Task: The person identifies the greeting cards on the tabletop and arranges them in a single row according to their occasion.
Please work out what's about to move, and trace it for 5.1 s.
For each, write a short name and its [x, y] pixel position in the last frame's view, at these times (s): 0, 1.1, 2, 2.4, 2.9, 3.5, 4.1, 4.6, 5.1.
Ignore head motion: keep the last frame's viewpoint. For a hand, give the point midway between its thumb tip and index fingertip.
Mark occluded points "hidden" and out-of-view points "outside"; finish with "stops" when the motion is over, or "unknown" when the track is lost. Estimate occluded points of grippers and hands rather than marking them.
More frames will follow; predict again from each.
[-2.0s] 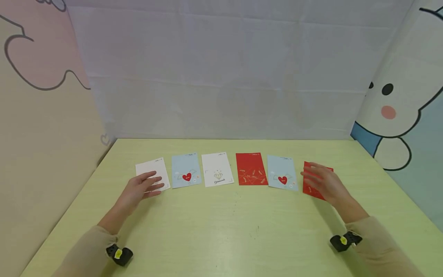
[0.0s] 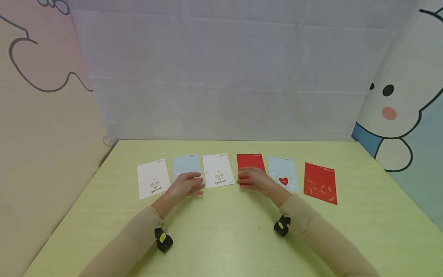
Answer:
white greeting card with gold diamond: [218, 170] [223, 170] [222, 173] [216, 179] [203, 188] [189, 200] [175, 213] [169, 218] [164, 220]
left hand: [200, 178] [204, 177] [206, 178] [200, 181] [187, 190] [172, 200] [158, 213] [153, 218] [147, 221]
right hand: [238, 172] [233, 173] [234, 178] [230, 183] [218, 191] [205, 199] [191, 211] [185, 215] [180, 218]

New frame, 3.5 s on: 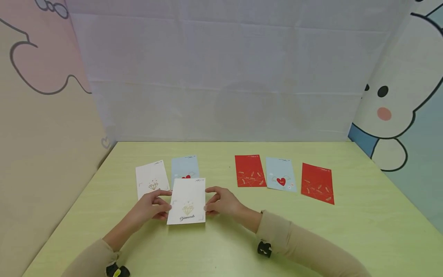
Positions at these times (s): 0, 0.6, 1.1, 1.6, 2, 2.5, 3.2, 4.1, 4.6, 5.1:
white greeting card with gold diamond: [188, 201] [174, 214] [168, 218] [162, 220] [159, 223] stops
left hand: [170, 201] [157, 214] [151, 219] [146, 222] [142, 224] [140, 224] [140, 224] [133, 195] [132, 187] [133, 186]
right hand: [203, 200] [190, 212] [184, 216] [179, 218] [176, 220] [173, 221] [173, 221] [181, 197] [177, 181] [170, 177]

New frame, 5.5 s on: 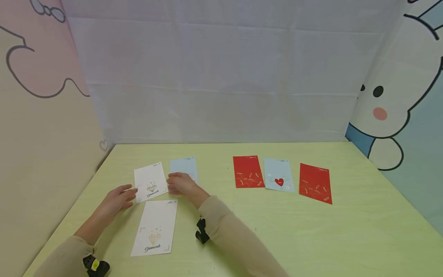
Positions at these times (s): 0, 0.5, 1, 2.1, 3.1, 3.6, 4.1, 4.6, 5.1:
white greeting card with gold diamond: [150, 182] [151, 182] [150, 181] [154, 177] [174, 183] [183, 188] [189, 195] [190, 206] [191, 219]
left hand: [133, 188] [131, 187] [131, 187] [137, 182] [157, 186] [166, 189] [172, 194] [175, 204] [175, 218]
right hand: [166, 179] [165, 180] [165, 180] [170, 180] [189, 185] [198, 185] [204, 189] [206, 201] [205, 211]

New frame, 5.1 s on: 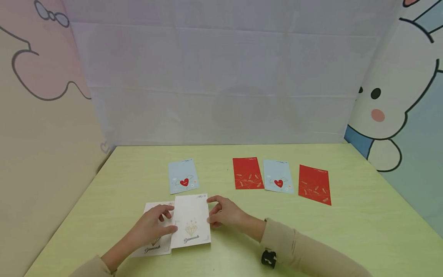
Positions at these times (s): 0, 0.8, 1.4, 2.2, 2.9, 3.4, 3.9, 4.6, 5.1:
left hand: [174, 219] [176, 223] [177, 221] [177, 218] [173, 204] [170, 184] [192, 178] [220, 174] [230, 172]
right hand: [205, 211] [206, 215] [205, 216] [206, 215] [216, 201] [232, 177] [253, 165] [262, 164] [262, 164]

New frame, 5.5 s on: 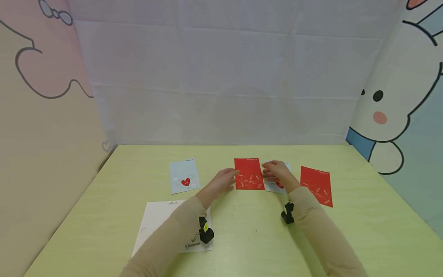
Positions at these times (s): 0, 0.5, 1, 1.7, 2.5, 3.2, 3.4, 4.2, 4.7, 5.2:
red greeting card with gold pattern: [249, 174] [248, 173] [249, 173] [250, 170] [243, 177] [240, 187] [240, 192] [238, 209] [237, 219] [238, 222]
left hand: [235, 171] [235, 170] [238, 172] [239, 172] [228, 176] [223, 183] [222, 188] [220, 202] [219, 212] [221, 215]
right hand: [263, 165] [260, 166] [259, 167] [259, 166] [256, 171] [254, 180] [253, 183] [251, 199] [251, 209] [250, 212]

